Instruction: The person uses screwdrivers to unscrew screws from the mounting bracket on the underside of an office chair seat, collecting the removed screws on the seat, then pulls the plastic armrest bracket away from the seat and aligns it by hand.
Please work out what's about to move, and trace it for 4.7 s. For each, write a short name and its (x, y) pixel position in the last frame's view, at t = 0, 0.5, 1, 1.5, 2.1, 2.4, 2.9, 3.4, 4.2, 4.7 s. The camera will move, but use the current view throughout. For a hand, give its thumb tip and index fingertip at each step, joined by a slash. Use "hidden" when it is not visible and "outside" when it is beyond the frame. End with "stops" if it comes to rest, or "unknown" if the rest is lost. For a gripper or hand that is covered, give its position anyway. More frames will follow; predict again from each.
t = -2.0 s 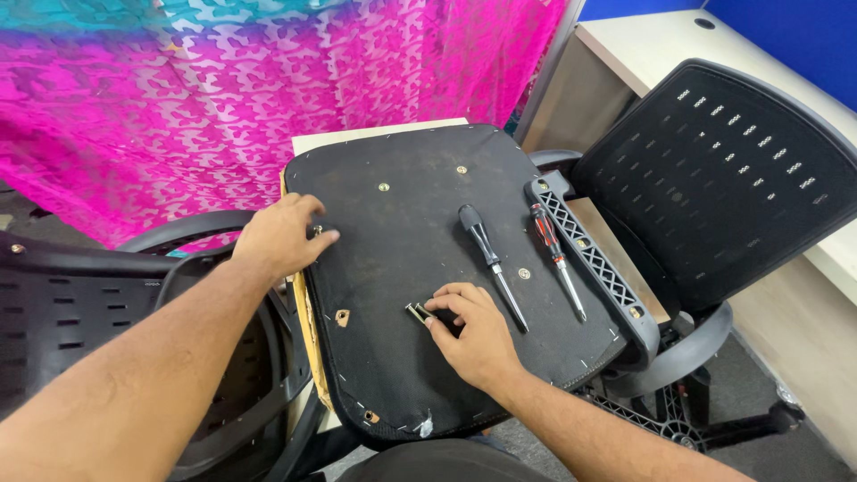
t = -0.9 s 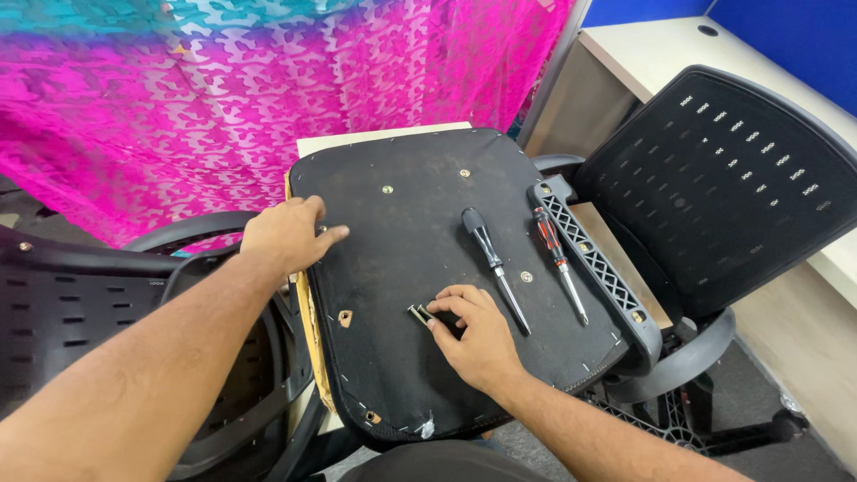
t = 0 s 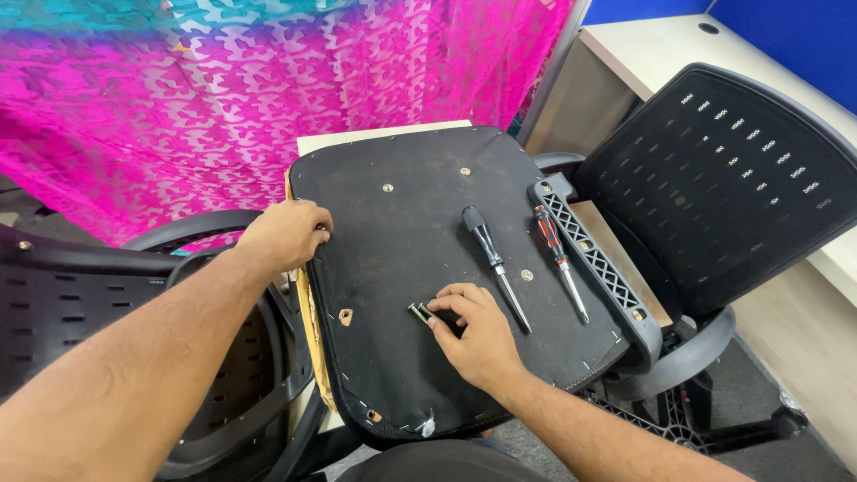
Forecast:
black plastic armrest: (245, 361) (245, 361) (245, 361) (245, 361) (212, 352) (211, 352) (191, 339) (102, 303) (256, 404) (271, 362)
brass bolt: (320, 229) (350, 253) (382, 279) (417, 307) stops
left hand: (328, 235)/(324, 231) (359, 218)/(341, 225) (431, 296)/(410, 291) (325, 293)/(311, 287) (267, 452)/(250, 408) (255, 446)/(230, 435) (249, 420)/(217, 417) (146, 372)/(145, 391) outside (334, 459)/(317, 457)
right hand: (432, 324)/(429, 310) (433, 323)/(433, 310) (433, 321)/(435, 303) (428, 323)/(434, 307) (424, 326)/(428, 309) (422, 327)/(426, 310) (426, 323)/(429, 309) (429, 321)/(433, 307) (598, 324)/(598, 306) (636, 300)/(664, 285)

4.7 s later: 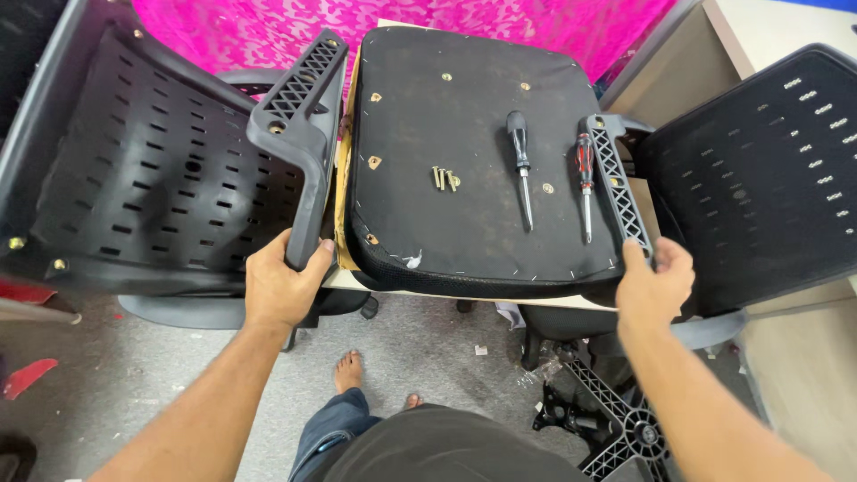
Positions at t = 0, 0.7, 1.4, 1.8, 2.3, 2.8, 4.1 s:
black plastic armrest: (305, 134) (319, 112) (315, 180) (314, 152) (326, 166) (323, 164) (308, 163)
left hand: (326, 245)/(313, 245) (339, 233)/(326, 232) (353, 299)/(337, 297) (350, 292)/(340, 273) (354, 179)/(371, 202) (365, 193)/(377, 213) (302, 159)/(313, 166)
right hand: (628, 241)/(661, 240) (631, 214)/(620, 222) (443, 190)/(441, 166) (320, 216)/(322, 185) (345, 244)/(346, 202) (339, 254)/(349, 199) (549, 280)/(532, 302)

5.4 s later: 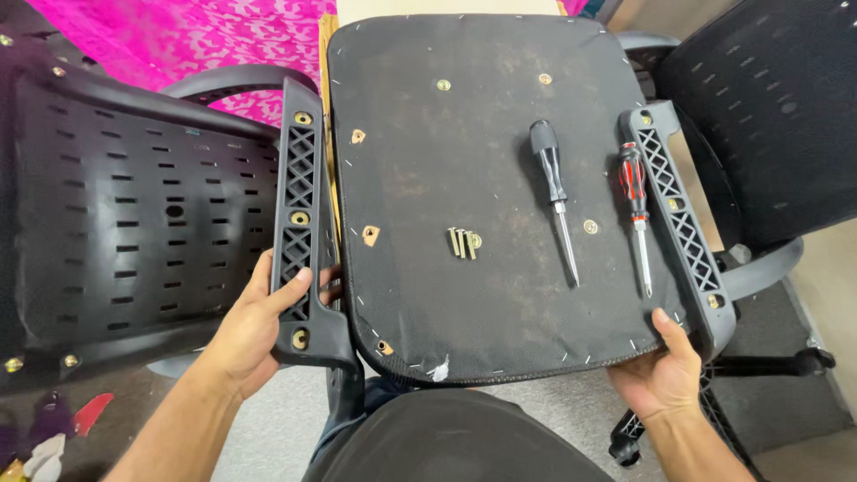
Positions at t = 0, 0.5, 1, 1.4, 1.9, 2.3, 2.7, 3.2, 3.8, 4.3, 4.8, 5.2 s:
black plastic armrest: (308, 254) (325, 281) (330, 297) (325, 244) (323, 223) (323, 218) (316, 237) (316, 285) (284, 305) (205, 322) (231, 409) (349, 253)
black office chair seat: (498, 194) (518, 201) (538, 223) (520, 214) (513, 183) (511, 176) (513, 182) (518, 179) (516, 189) stops
left hand: (309, 271)/(310, 256) (318, 288)/(331, 288) (319, 292)/(334, 288) (314, 243)/(325, 237) (315, 224)/(321, 209) (308, 210)/(313, 183) (304, 225)/(331, 220) (297, 294)/(311, 269) (262, 305)/(285, 288) (166, 335)/(182, 335) (77, 175)/(51, 163) (339, 270)/(367, 278)
right hand: (658, 314)/(639, 299) (675, 311)/(652, 292) (741, 313)/(665, 293) (739, 261)/(736, 262) (686, 196)/(671, 210) (682, 192)/(662, 198) (690, 201)/(665, 203) (694, 205)/(673, 209) (690, 220)/(681, 219) (676, 177)/(707, 112) outside/(306, 481) (349, 269)/(335, 282)

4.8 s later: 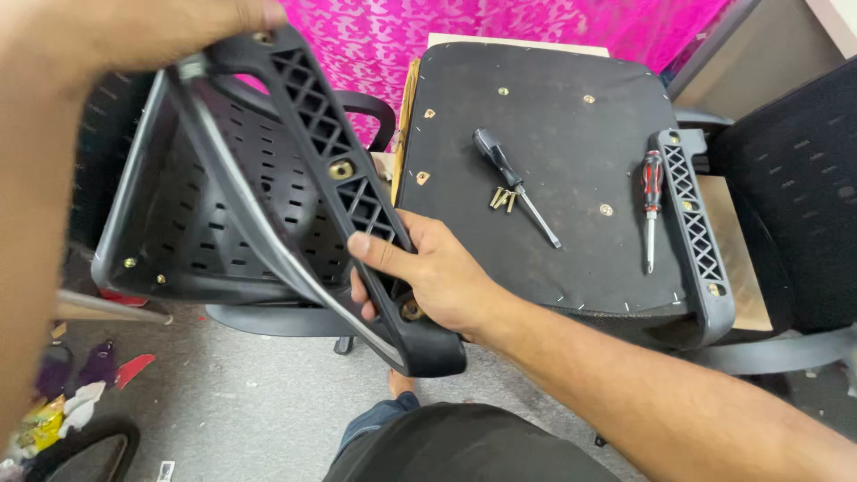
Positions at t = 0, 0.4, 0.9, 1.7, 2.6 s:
black plastic armrest: (315, 201) (408, 169) (411, 189) (414, 184) (405, 187)
left hand: (278, 34)/(263, 30) (398, 178)/(415, 199) (413, 210)/(406, 217) (402, 250)/(400, 219) (425, 267)/(397, 219)
right hand: (355, 235)/(352, 249) (405, 178)/(392, 192) (433, 282)/(436, 256) (440, 247)/(443, 222) (435, 251)/(437, 228)

